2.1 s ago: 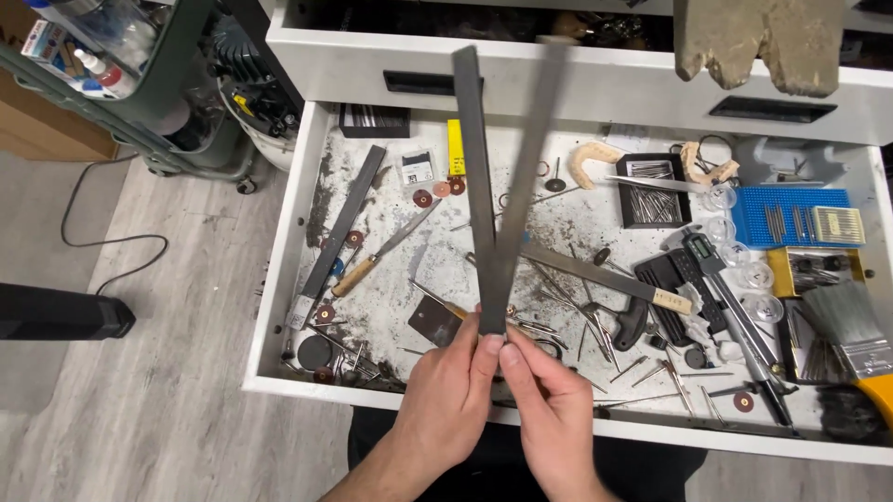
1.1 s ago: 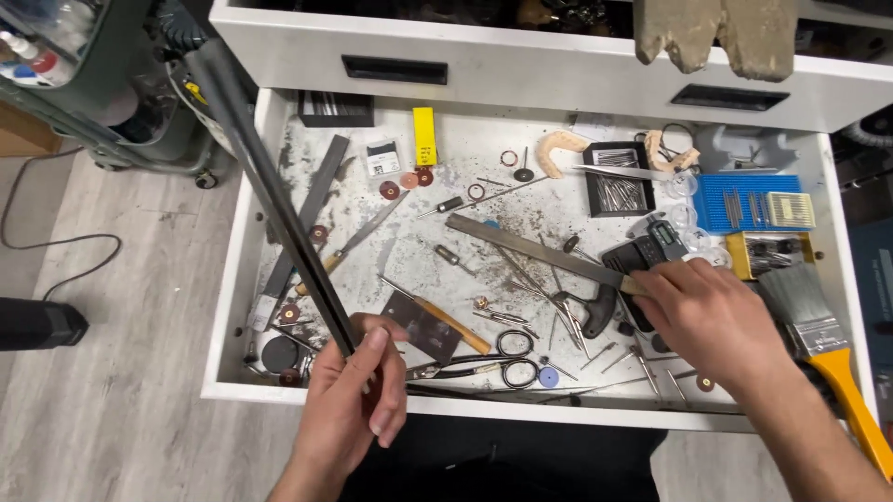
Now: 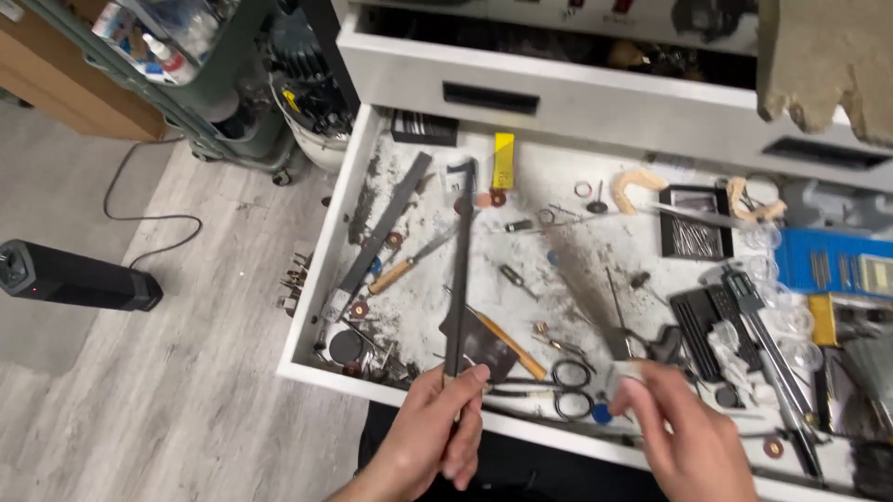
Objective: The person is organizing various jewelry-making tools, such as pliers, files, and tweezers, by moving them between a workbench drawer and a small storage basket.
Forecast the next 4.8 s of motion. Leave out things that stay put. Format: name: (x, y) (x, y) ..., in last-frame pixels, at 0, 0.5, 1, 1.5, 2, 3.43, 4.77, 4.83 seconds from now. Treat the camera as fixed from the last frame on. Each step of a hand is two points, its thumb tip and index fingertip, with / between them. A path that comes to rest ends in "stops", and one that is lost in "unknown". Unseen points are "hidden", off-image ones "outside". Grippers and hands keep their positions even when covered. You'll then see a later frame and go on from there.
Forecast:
long dark flat sanding stick: (460, 272) (355, 243) (134, 290) (229, 265) (514, 307) (467, 249) (398, 265) (396, 275)
long gray-brown flat sanding stick: (458, 275) (348, 248) (121, 296) (196, 269) (511, 309) (451, 249) (390, 275) (388, 282)
flat sanding stick with labeled wooden end: (586, 293) (409, 252) (119, 292) (206, 268) (516, 306) (485, 250) (415, 266) (413, 276)
dark gray flat sanding stick: (380, 234) (380, 234) (387, 211) (423, 230) (643, 275) (500, 253) (426, 261) (420, 270)
left hand: (489, 362)/(466, 422) (421, 332)/(451, 309) (225, 370)/(254, 408) (290, 355)/(295, 404) (483, 395)/(469, 407) (504, 341)/(540, 336) (440, 265)/(453, 252) (418, 263)/(439, 249)
right hand: (622, 390)/(623, 366) (420, 392)/(423, 343) (376, 298)/(352, 285) (411, 283)/(439, 294) (713, 395)/(737, 396) (535, 431)/(553, 385) unknown

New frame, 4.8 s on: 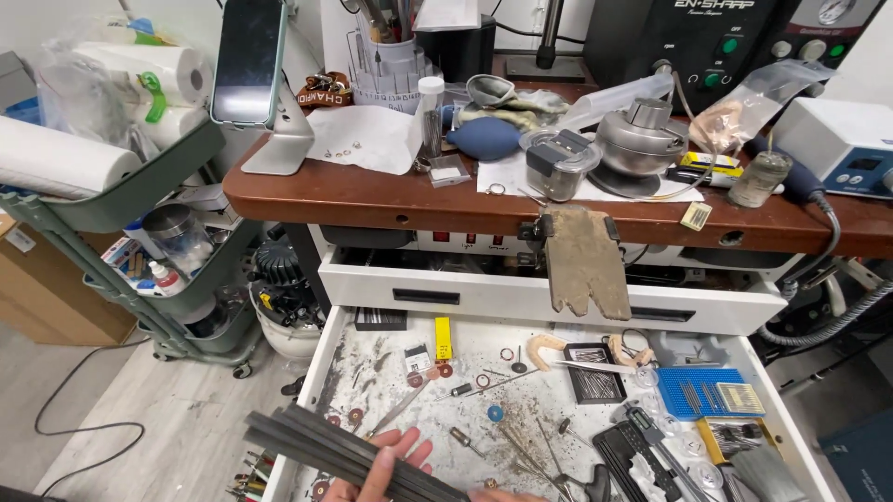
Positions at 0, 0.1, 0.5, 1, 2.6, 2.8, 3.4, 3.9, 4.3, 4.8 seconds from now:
long dark flat sanding stick: (356, 456) (354, 465) (386, 464) (374, 430) hidden hidden hidden hidden hidden hidden
long gray-brown flat sanding stick: (349, 466) (347, 474) (380, 474) (367, 438) hidden hidden hidden hidden hidden hidden
flat sanding stick with labeled wooden end: (370, 455) (368, 464) (401, 465) (386, 428) hidden hidden hidden hidden hidden hidden
dark gray flat sanding stick: (380, 449) (375, 458) (398, 454) (391, 421) hidden hidden hidden hidden hidden hidden
pointed file with pale wooden handle: (396, 411) (396, 411) (396, 411) (396, 411) (396, 411) (396, 411) (381, 420) (365, 427) (345, 427) (340, 443)
left hand: (391, 451)/(403, 438) (372, 451)/(390, 437) (431, 461)/(450, 455) (425, 440)/(435, 448) unknown

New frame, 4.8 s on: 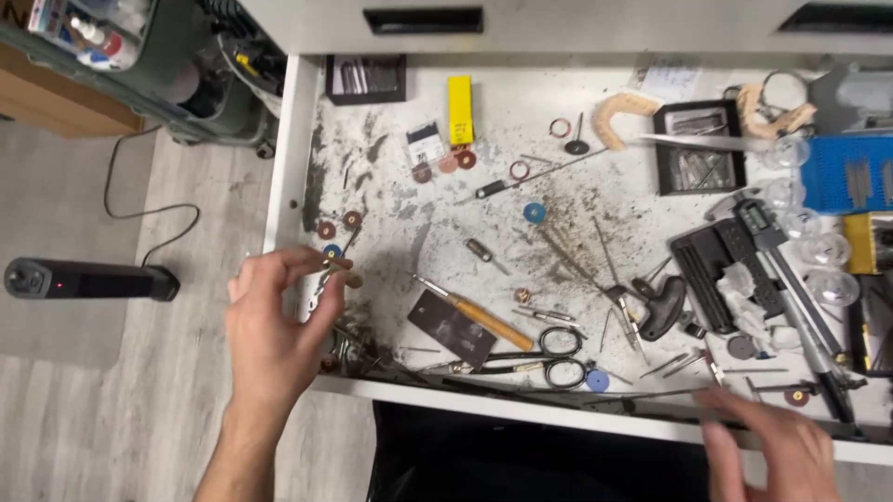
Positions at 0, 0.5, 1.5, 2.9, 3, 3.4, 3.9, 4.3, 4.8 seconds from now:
pointed file with pale wooden handle: (314, 268) (344, 277) (339, 259) (512, 359) (524, 366) (737, 337) (685, 329) (699, 299) (660, 277)
slim tool with orange wooden handle: (477, 314) (463, 311) (349, 303) hidden hidden (362, 301) (413, 284) (407, 287) (407, 287)
dark rectangular sandpaper piece: (451, 328) (451, 328) (451, 328) (451, 328) (451, 328) (451, 328) (446, 323) (443, 318) (438, 313)
left hand: (341, 281)/(321, 271) (374, 317)/(368, 299) (361, 258)/(378, 263) unknown
right hand: (697, 419)/(703, 384) (473, 335)/(486, 315) (797, 395)/(803, 377) unknown

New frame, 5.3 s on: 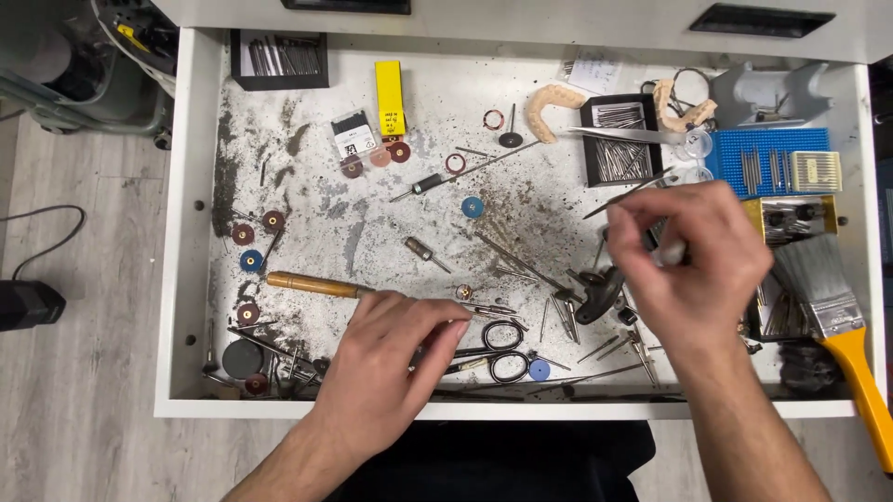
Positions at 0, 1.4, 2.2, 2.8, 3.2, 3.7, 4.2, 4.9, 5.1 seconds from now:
pointed file with pale wooden handle: (673, 254) (595, 285) (586, 278) (590, 273) (582, 260) (594, 262) (580, 287) (538, 283) (427, 338)
thin steel needle file: (631, 192) (400, 353) (413, 345) (381, 356) (339, 356) (339, 350) (340, 347) (425, 382) hidden
thin steel needle file: (522, 264) (522, 264) (522, 264) (522, 264) (515, 246) (514, 239) (555, 258) (512, 273) (416, 264)
left hand: (460, 334)/(463, 323) (401, 304)/(420, 278) (425, 317)/(453, 271) (377, 328)/(399, 291) (342, 335)/(364, 291) (340, 331)/(364, 291) (331, 317)/(361, 286) (402, 299)/(442, 306) (384, 282)/(431, 278)
right hand: (616, 206)/(622, 207) (560, 287)/(571, 273) (543, 282)/(553, 266) (553, 277)/(572, 267) (547, 274)/(568, 262) (542, 275)/(553, 276) (545, 300)/(545, 271) (504, 311)/(515, 247) (419, 344)/(435, 252)

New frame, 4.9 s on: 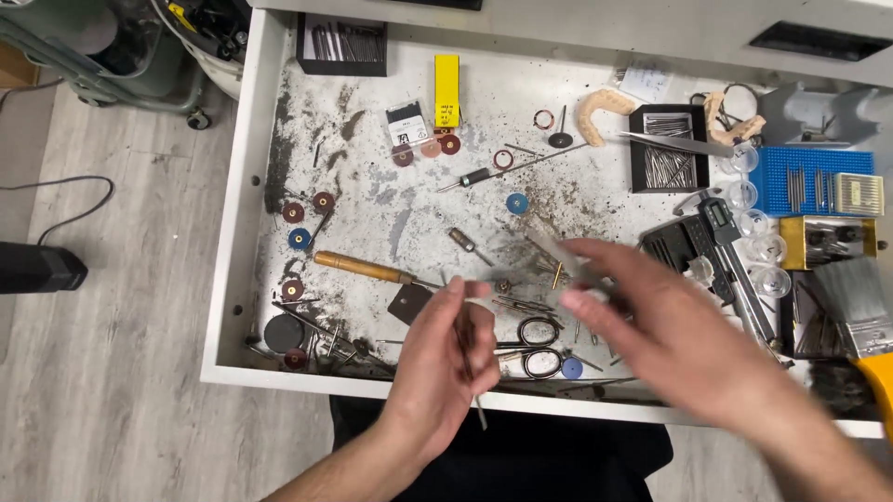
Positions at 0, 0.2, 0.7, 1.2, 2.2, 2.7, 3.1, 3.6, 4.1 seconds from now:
pointed file with pale wooden handle: (593, 279) (484, 323) (461, 401) (474, 395) (355, 354) (359, 340) (499, 268) (440, 282) (469, 284)
thin steel needle file: (469, 370) hidden hidden hidden hidden (365, 350) (507, 292) (444, 280) hidden
thin steel needle file: (575, 265) (485, 250) hidden hidden hidden (368, 353) (514, 297) (447, 282) hidden
long thin round needle file: (537, 160) (537, 160) (537, 165) (537, 164) (564, 137) (602, 153) (510, 286) (424, 290) hidden
slender dark needle file: (622, 379) (622, 379) (622, 379) (622, 379) (622, 379) (622, 379) (622, 379) (617, 381) (637, 344)
left hand: (456, 285)/(493, 296) (439, 268)/(482, 268) (472, 326)/(476, 361) (507, 412)/(487, 431) (385, 348)/(383, 370) (387, 319)/(385, 351) (495, 228)/(548, 261) (459, 263)/(444, 307) (496, 273)/(489, 301)
right hand: (562, 302)/(567, 244) (481, 327)/(493, 242) (568, 166)/(566, 170) (577, 172)/(562, 160) (559, 121)/(558, 111) (604, 156)/(607, 151) (548, 266)/(550, 274) (667, 374)/(643, 375) (659, 352)/(662, 340)

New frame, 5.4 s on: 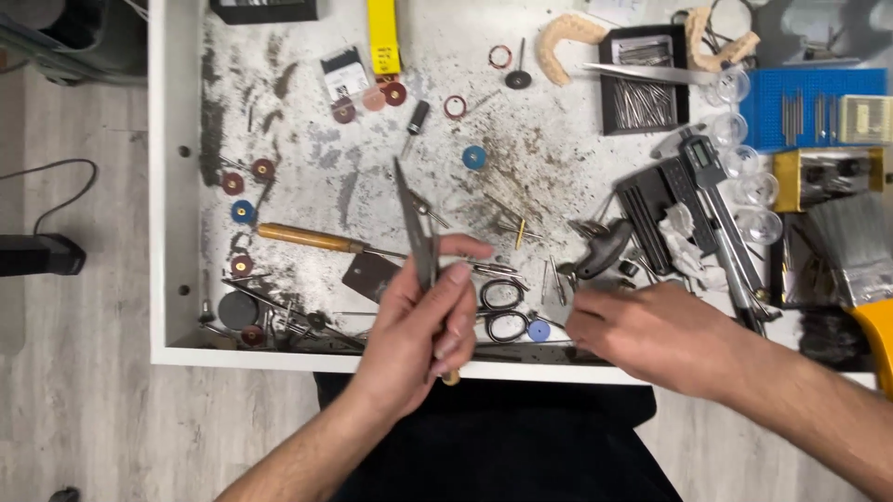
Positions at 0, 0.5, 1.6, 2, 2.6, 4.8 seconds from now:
pointed file with pale wooden handle: (424, 272) (438, 277) (439, 226) (534, 252) (405, 240) (236, 388)
thin steel needle file: (433, 279) (452, 280) (454, 237) hidden hidden hidden
thin steel needle file: (434, 282) (455, 283) (455, 241) hidden hidden hidden
long thin round needle file: (435, 279) (454, 276) (455, 233) hidden hidden hidden
slender dark needle file: (438, 286) (465, 266) (458, 243) hidden hidden hidden
left hand: (465, 272)/(488, 252) (477, 287)/(510, 248) (477, 235)/(509, 227) (555, 215)/(592, 259) (401, 206)/(424, 239) (280, 362)/(321, 413)
right hand: (606, 334)/(589, 332) (608, 311)/(600, 325) (675, 282)/(658, 267) (651, 207)/(626, 134) outside (642, 232)/(633, 264)

